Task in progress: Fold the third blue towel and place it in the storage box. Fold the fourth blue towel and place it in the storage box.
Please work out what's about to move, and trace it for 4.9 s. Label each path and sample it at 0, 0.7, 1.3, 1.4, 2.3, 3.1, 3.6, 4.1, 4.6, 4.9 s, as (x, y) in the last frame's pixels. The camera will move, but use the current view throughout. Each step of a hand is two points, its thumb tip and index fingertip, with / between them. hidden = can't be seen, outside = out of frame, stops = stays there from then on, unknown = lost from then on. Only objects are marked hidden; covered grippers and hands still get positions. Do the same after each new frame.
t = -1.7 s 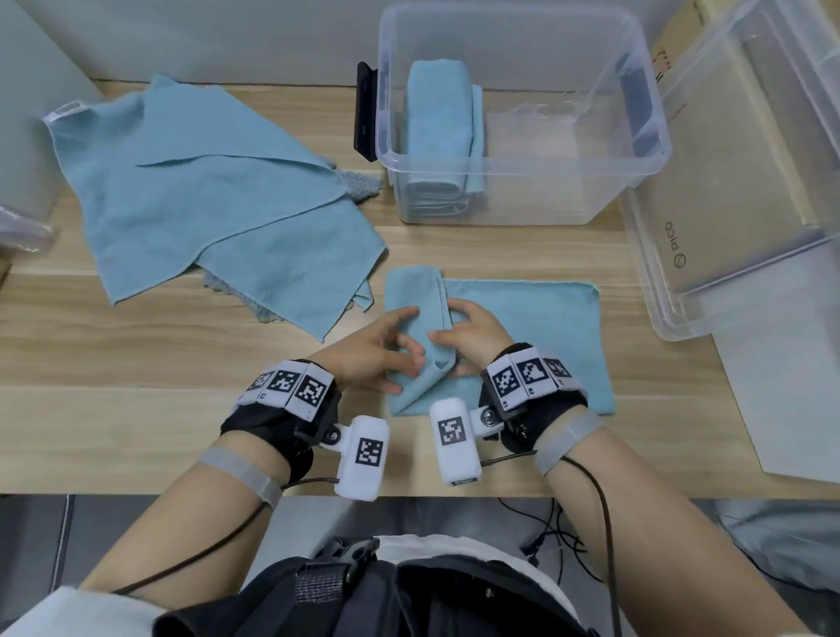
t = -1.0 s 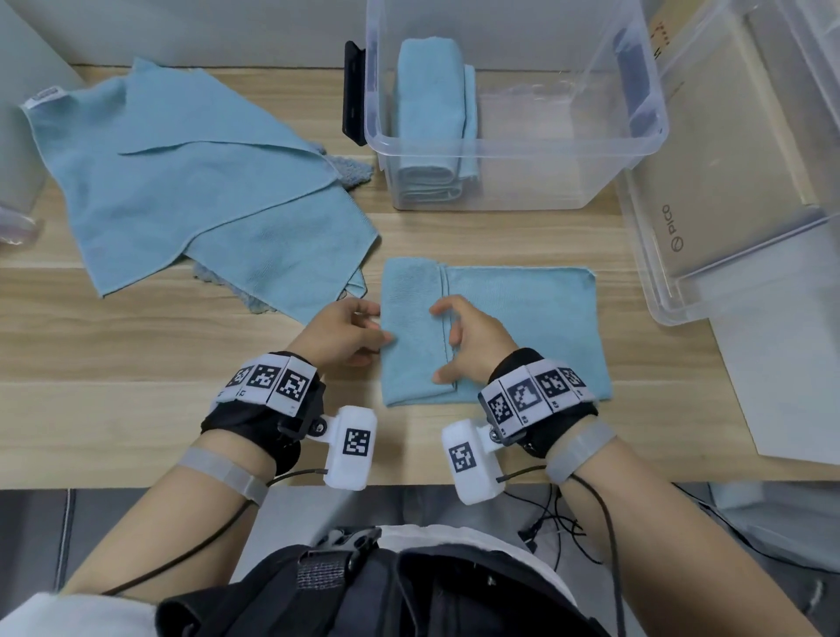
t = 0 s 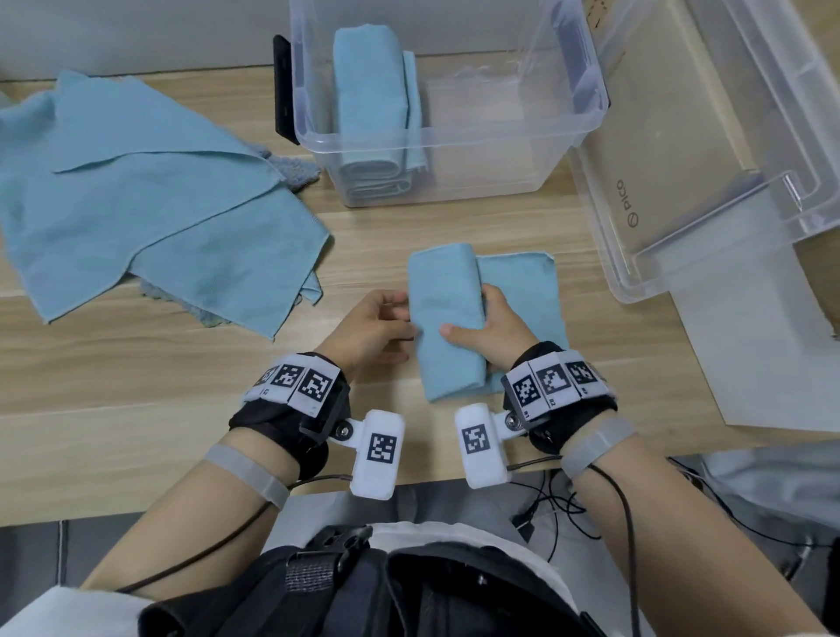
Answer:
blue towel (third): (459, 319) (464, 323) (474, 321) (475, 323) outside (356, 75) (366, 74) stops
blue towel (fourth): (112, 181) (112, 181) (112, 181) (112, 181) (112, 181) (112, 181) (112, 181) (112, 181) (141, 167) (123, 150)
left hand: (417, 328)/(412, 299) (420, 331)/(419, 301) (430, 293)/(432, 285) (433, 309)/(432, 292) (279, 42)/(271, 6) (308, 93)/(291, 46) (288, 107)/(284, 66) (119, 197)/(128, 173) (98, 168)/(98, 135) (4, 107)/(22, 99)
right hand: (442, 328)/(467, 288) (458, 347)/(480, 279) (480, 320)/(491, 307) (483, 323)/(493, 312) (389, 19)/(392, 2) (377, 100)/(366, 78) (333, 8)/outside (203, 166)/(197, 142) (247, 163)/(253, 137) (227, 125)/(222, 120)

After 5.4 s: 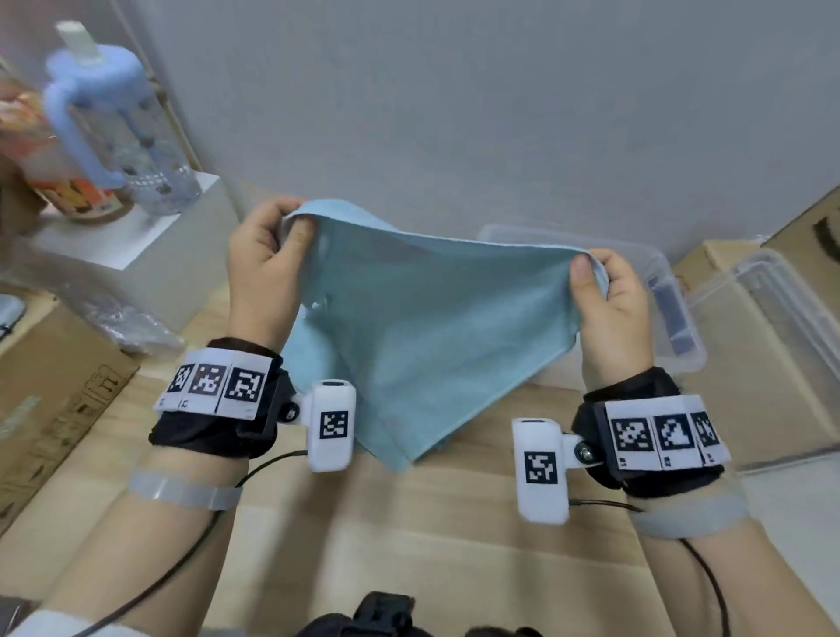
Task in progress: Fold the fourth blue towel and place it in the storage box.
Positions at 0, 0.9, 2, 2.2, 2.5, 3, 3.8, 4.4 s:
blue towel (fourth): (433, 322) (559, 450) (529, 485) (529, 489) (526, 492) (523, 491) (516, 485) (505, 486)
left hand: (308, 214)/(320, 211) (459, 304)/(459, 306) (411, 440)/(419, 458) (417, 470)/(425, 476) (409, 517)/(409, 476) (409, 532)/(417, 466) (469, 546)/(462, 431) (412, 443)/(405, 404)
right hand: (573, 253)/(570, 264) (704, 331)/(693, 324) (652, 484)/(644, 498) (639, 517)/(650, 517) (635, 548)/(648, 535) (631, 558)/(629, 535) (507, 508)/(548, 433) (530, 457)/(548, 425)

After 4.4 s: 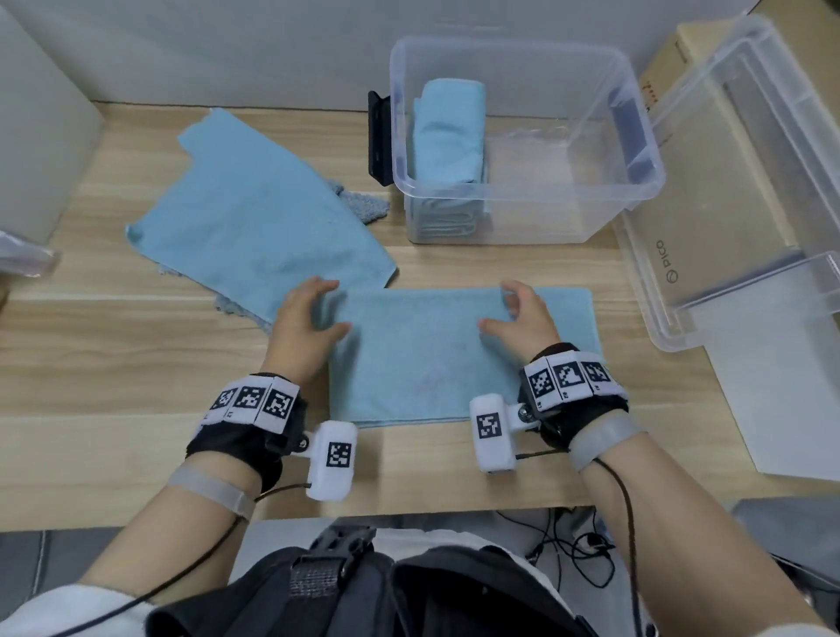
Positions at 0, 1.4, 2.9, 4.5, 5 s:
blue towel (fourth): (453, 355) (501, 347) (514, 336) (515, 100) (506, 137)
left hand: (347, 327)/(334, 287) (398, 335)/(401, 323) (501, 306)/(510, 304) (462, 83)/(455, 60) (416, 117)/(406, 85)
right hand: (476, 323)/(495, 287) (447, 352)/(438, 341) (498, 320)/(496, 331) (538, 91)/(531, 72) unknown

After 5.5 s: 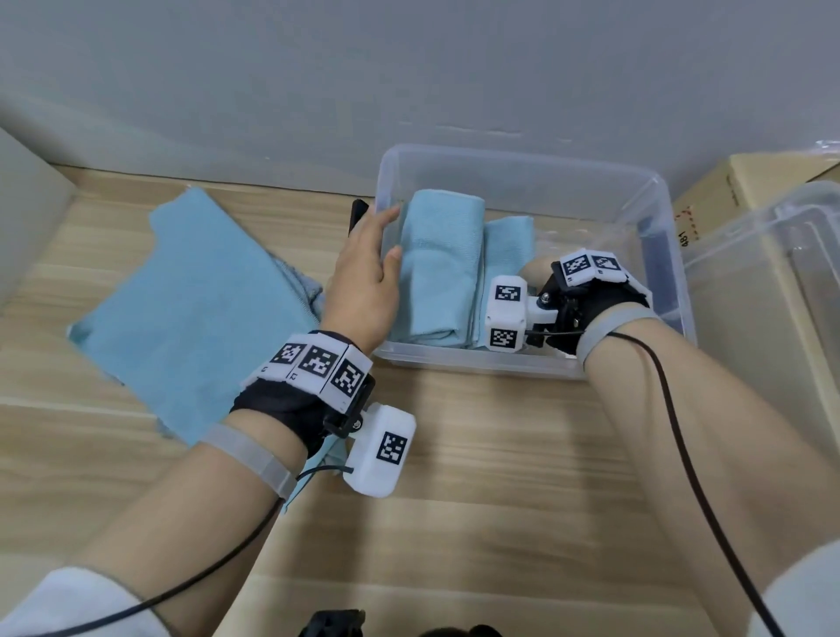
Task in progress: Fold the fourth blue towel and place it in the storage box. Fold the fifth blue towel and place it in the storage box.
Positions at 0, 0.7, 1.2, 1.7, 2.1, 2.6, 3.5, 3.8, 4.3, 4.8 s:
blue towel (fourth): (505, 263) (511, 288) stops
blue towel (fifth): (194, 313) (194, 313) (226, 336) (198, 323) (274, 369) (369, 394) (440, 516) (449, 500) (446, 528) (448, 500)
left hand: (392, 245)/(393, 204) (319, 340)/(327, 314) (294, 516)/(290, 468) (251, 429)/(254, 426) (21, 392)/outside unknown
right hand: (508, 284)/(513, 279) (438, 360)/(428, 332) (349, 448)/(324, 412) (272, 442)/(289, 418) (369, 380)/(359, 393) (737, 416)/(696, 476) (656, 424)/(683, 437) (627, 449)/(628, 423) (622, 545)/(603, 529) (580, 512)/(577, 508)

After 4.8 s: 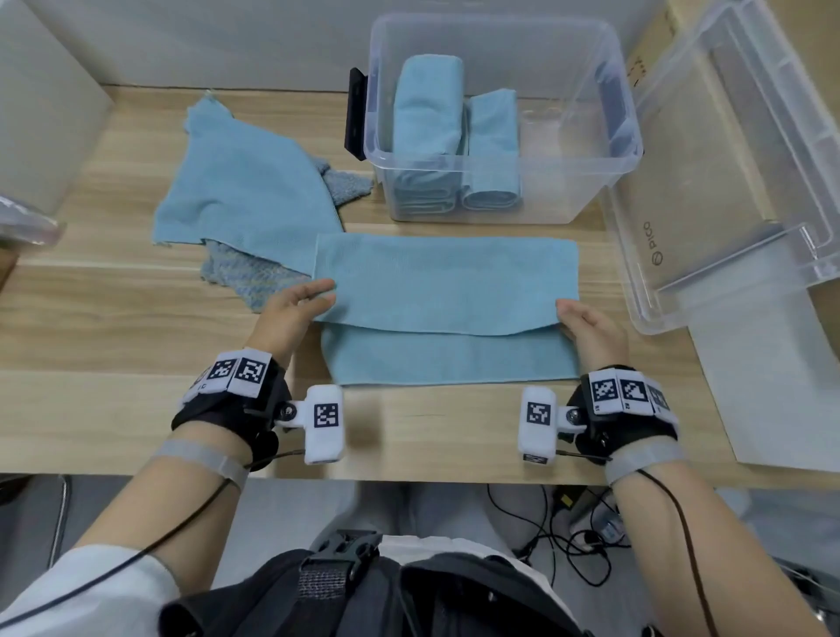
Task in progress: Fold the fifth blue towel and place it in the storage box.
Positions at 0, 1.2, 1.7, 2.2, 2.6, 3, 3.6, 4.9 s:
blue towel (fifth): (448, 309) (455, 324) (446, 318) (448, 317) (445, 317) (451, 314) (479, 312) (490, 308)
left hand: (332, 297)/(335, 281) (354, 361)/(336, 352) (332, 312)/(319, 288) (385, 361)/(378, 269) (378, 326)/(373, 266) (310, 315)/(309, 318) (424, 305)/(416, 268) (421, 260)/(445, 269)
right hand: (557, 303)/(554, 300) (560, 358)/(572, 338) (487, 314)/(492, 282) (445, 335)/(482, 261) (484, 316)/(533, 257) (380, 301)/(393, 287) (424, 271)/(395, 296) (429, 306)/(443, 283)

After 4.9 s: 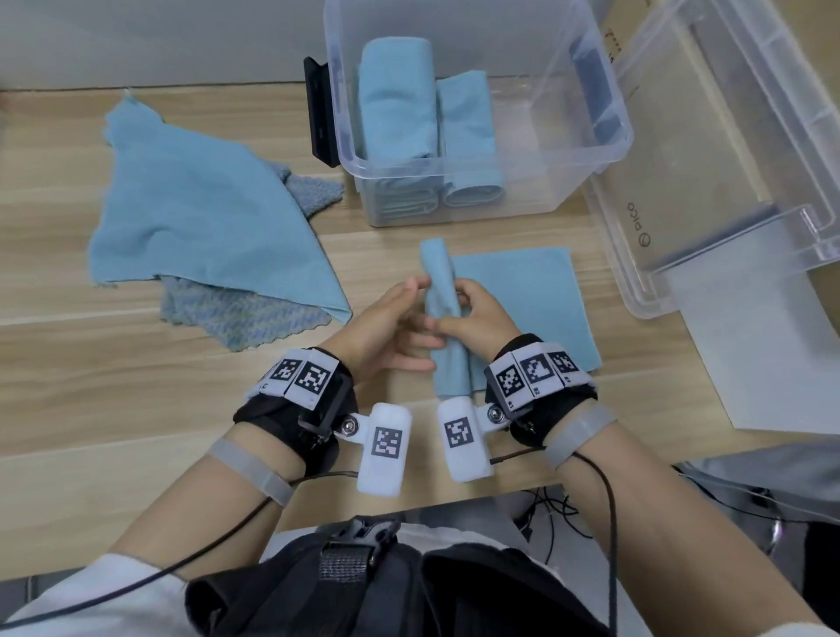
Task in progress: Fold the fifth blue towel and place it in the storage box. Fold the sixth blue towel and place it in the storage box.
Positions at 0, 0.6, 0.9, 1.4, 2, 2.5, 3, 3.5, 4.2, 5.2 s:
blue towel (fifth): (492, 315) (503, 313) (529, 297) (532, 306) (496, 189) (476, 81) (466, 107) (471, 103) stops
blue towel (sixth): (207, 213) (207, 213) (207, 213) (207, 213) (207, 213) (207, 213) (207, 213) (207, 213) (202, 210) (224, 219)
left hand: (417, 276)/(441, 280) (461, 287)/(465, 310) (502, 255)/(518, 270) (536, 300)/(541, 292) (484, 166)/(484, 146) (358, 106)/(338, 62) (350, 100)/(334, 56) (344, 115)/(331, 64) (235, 300)/(248, 273) (394, 131)/(387, 125)
right hand: (427, 321)/(437, 292) (477, 304)/(494, 297) (503, 301)/(503, 289) (530, 307)/(541, 300) (501, 186)/(504, 155) (495, 75)/(481, 81) (467, 108)/(476, 108) (449, 72)/(431, 57) (318, 313)/(316, 279) (344, 205)/(335, 133)

